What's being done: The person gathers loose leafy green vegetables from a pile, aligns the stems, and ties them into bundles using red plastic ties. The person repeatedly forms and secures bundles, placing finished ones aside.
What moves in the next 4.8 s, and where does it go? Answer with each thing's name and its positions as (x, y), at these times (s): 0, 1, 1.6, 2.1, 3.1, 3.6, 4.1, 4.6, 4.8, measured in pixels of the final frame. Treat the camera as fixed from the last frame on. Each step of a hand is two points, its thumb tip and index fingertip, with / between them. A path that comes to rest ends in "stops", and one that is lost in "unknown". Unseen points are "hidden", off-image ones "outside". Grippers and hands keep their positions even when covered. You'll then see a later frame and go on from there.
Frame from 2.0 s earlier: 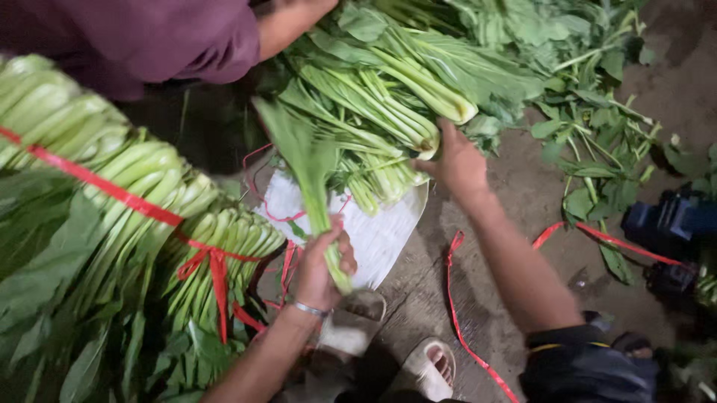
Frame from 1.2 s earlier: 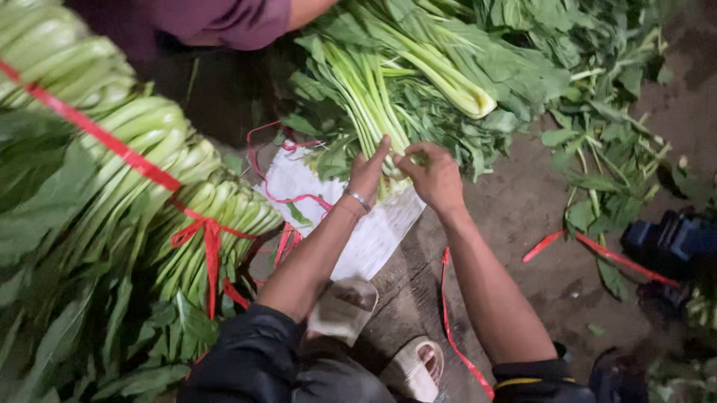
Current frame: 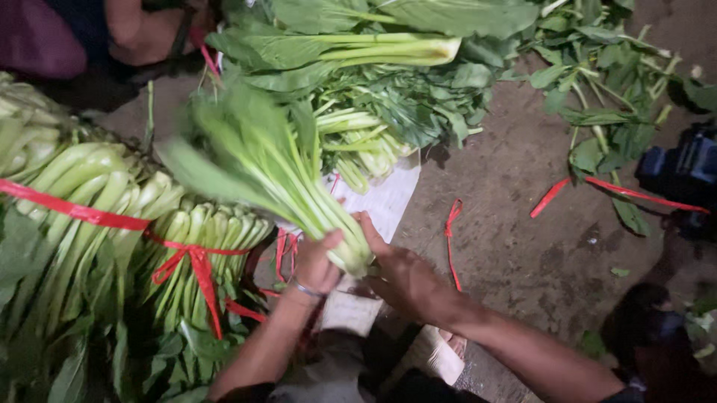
bunch of leafy greens: (274, 174) (207, 192) (313, 188) (358, 180) (507, 269) (495, 273) (509, 268) (526, 236) (526, 236)
left hand: (337, 235)/(341, 205) (254, 278)/(286, 209) (340, 211)/(365, 188) (398, 234)/(408, 218) (468, 275)/(458, 268) (434, 306)/(440, 283) (406, 282)/(415, 280) (376, 201)/(373, 184) (340, 146)/(335, 143)
right hand: (368, 277)/(363, 237) (419, 68)/(428, 22) (401, 108)/(409, 67) (420, 247)/(426, 227) (453, 325)/(461, 314) (464, 313)/(470, 315) (466, 304)/(493, 299) (448, 250)/(460, 240) (398, 196)/(401, 174)

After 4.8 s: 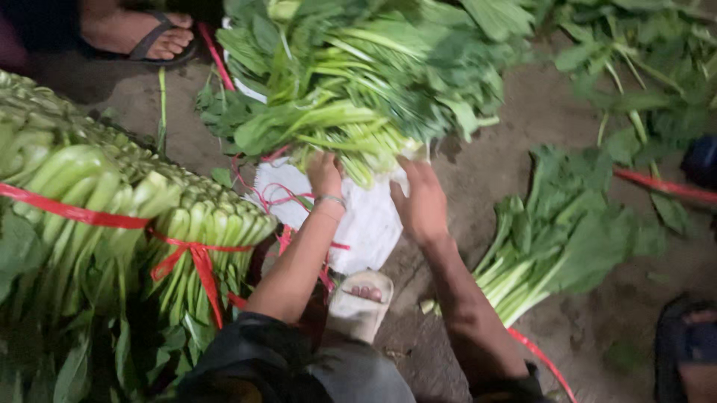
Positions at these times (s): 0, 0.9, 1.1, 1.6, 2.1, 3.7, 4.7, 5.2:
bunch of leafy greens: (319, 123) (288, 118) (284, 178) (208, 203) (258, 219) (274, 210) (287, 192) (447, 218)
left hand: (348, 141)/(344, 137) (300, 244)/(304, 251) (315, 265)/(313, 263) (239, 237)/(258, 219) (256, 288)/(278, 241) (269, 281)/(309, 253) (293, 237)/(338, 227) (421, 274)/(431, 242)
right hand: (410, 193)/(413, 170) (346, 174)/(359, 141) (333, 284)/(335, 257) (370, 168)/(380, 120) (368, 161)/(379, 120) (339, 156)/(338, 142) (465, 99)/outside (462, 331)/(481, 250)

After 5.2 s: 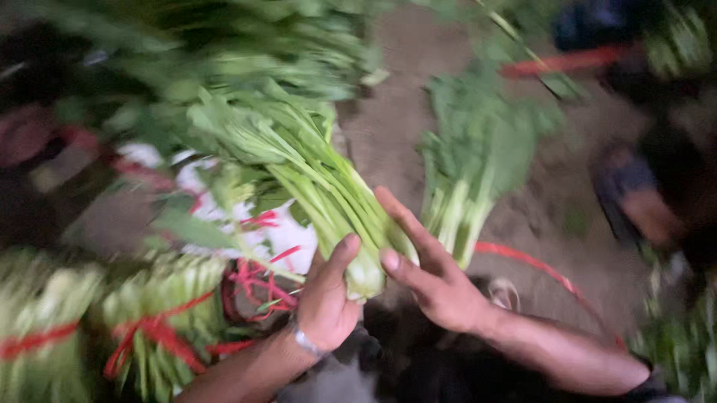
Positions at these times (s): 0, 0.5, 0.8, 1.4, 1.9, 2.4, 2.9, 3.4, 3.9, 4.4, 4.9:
bunch of leafy greens: (314, 185) (617, 177) (498, 178) (480, 163) (464, 171) (431, 150) stops
left hand: (349, 241)/(353, 209) (595, 218)/(565, 172) (461, 252)/(449, 219) (428, 258)/(422, 247) (429, 267)/(421, 253) (314, 160)/(297, 140) (299, 247)/(291, 220) (292, 150)/(284, 146) (288, 129)/(272, 121) (277, 158)/(269, 149) (271, 158)/(236, 144)
right hand: (387, 273)/(384, 196) (603, 228)/(590, 190) (480, 248)/(483, 228) (450, 252)/(483, 235) (437, 259)/(468, 248) (359, 161)/(365, 140) (296, 131)/(312, 98) (292, 116)/(311, 96) (311, 111)/(326, 91) (292, 111)/(295, 51) (261, 59)/(260, 44)

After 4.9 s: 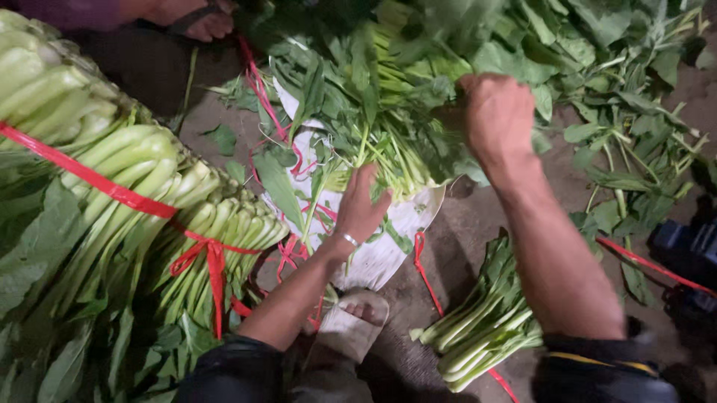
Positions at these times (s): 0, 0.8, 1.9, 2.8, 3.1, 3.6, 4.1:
bunch of leafy greens: (420, 78) (438, 155) (467, 187) (559, 198) (703, 289) outside (561, 377)
left hand: (394, 185)/(376, 155) (389, 84)/(368, 65) (421, 189)/(411, 174) (497, 261)/(533, 262) (501, 289)/(529, 283) outside/(542, 381) (479, 396)/(480, 373)
right hand: (455, 113)/(464, 103) (419, 258)/(455, 243) (462, 245)/(432, 225) (609, 268)/(620, 202) outside/(675, 229) outside outside/(482, 392)

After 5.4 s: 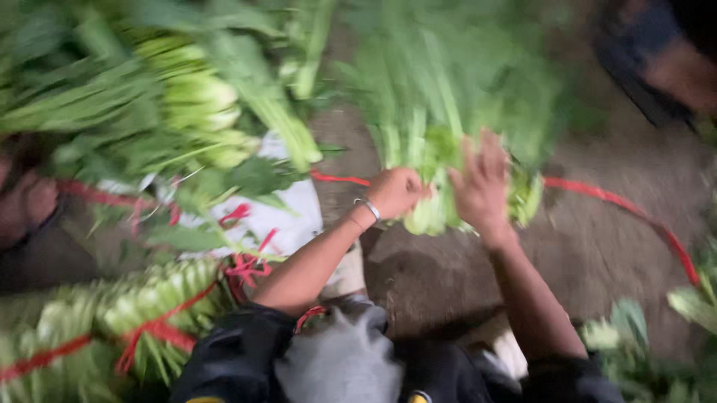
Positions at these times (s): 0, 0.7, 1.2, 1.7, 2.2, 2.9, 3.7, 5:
bunch of leafy greens: (263, 101) (272, 96) (297, 73) outside (355, 26) (359, 60) (601, 83) (513, 139)
left hand: (423, 187)/(406, 189) (292, 140)/(296, 134) (316, 141)/(318, 128) (350, 76)/(307, 49) (308, 76)/(324, 78) (347, 143)/(334, 128) (351, 204)/(329, 169) (382, 135)/(340, 85)
right hand: (458, 169)/(480, 130) (309, 153)/(316, 143) (361, 124)/(356, 111) (430, 52)/(419, 20) (377, 98)/(370, 93) (377, 133)/(366, 123) (589, 187)/(604, 72) (471, 220)/(542, 122)

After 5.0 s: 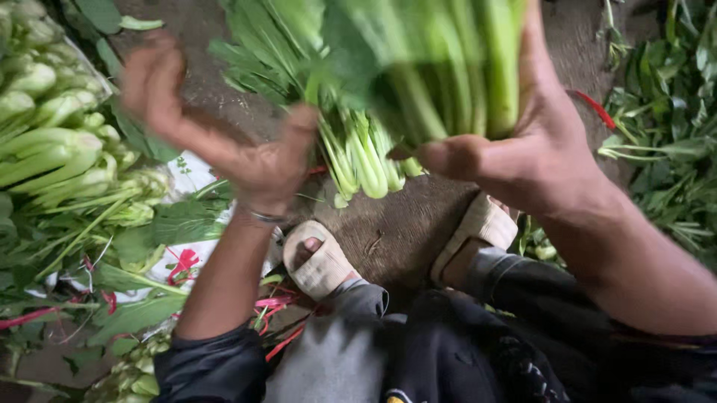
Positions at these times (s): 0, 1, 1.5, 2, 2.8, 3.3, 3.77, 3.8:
bunch of leafy greens: (443, 62) (382, 99) (374, 102) (373, 112) (354, 90) stops
left hand: (304, 116)/(220, 73) (351, 111)/(335, 99) (364, 148)/(339, 128) (352, 166)/(341, 165) (246, 27)/(203, 1) (277, 135)/(249, 96) (334, 167)/(304, 151) (340, 163)/(309, 149)
right hand: (436, 168)/(463, 32) (402, 148)/(423, 138) (386, 161)/(408, 140) (391, 184)/(414, 166) (399, 193)/(395, 179) (420, 184)/(399, 170) (494, 148)/(508, 173) (489, 138)/(512, 162)

